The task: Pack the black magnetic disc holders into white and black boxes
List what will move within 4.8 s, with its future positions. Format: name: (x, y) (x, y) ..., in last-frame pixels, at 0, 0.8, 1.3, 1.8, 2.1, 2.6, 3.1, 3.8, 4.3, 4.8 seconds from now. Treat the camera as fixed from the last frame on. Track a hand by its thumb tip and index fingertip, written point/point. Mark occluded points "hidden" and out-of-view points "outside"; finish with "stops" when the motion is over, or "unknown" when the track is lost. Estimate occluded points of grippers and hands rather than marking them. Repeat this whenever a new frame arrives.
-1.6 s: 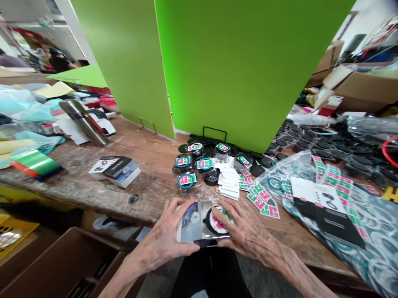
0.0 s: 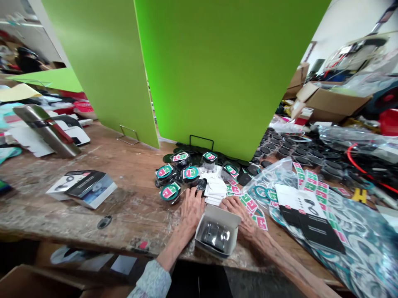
white and black box: (217, 233) (217, 233) (217, 233) (217, 237) (215, 232) (217, 234) (220, 236) (219, 238) (146, 234) (122, 230)
flat black disc: (201, 185) (210, 185) (216, 184) (230, 222) (211, 238) hidden hidden hidden hidden hidden
white paper leaflet: hidden (234, 199) (223, 195) (214, 219) hidden hidden hidden hidden hidden hidden
left hand: (204, 198)/(206, 195) (204, 188)/(204, 193) (209, 175)/(208, 187) (210, 232)/(209, 216) (211, 235)/(207, 218) (208, 243)/(199, 220) (210, 246)/(209, 223) (203, 254)/(213, 240) (130, 248)/(129, 237) (108, 243)/(105, 233)
right hand: (227, 212)/(217, 210) (242, 186)/(239, 189) (230, 176)/(228, 180) (247, 224)/(240, 213) (230, 239)/(210, 222) (232, 252)/(222, 231) (232, 250)/(229, 229) (231, 258)/(221, 238) unknown

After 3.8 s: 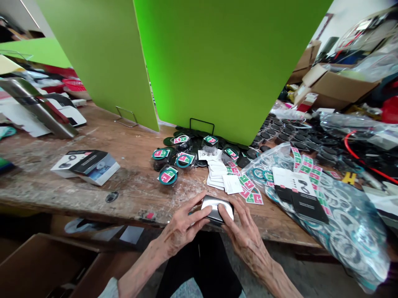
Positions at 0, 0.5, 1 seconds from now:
white and black box: (216, 209) (150, 206) (127, 202)
left hand: (203, 221)/(212, 210) (136, 215)/(134, 206) (115, 211)/(111, 204)

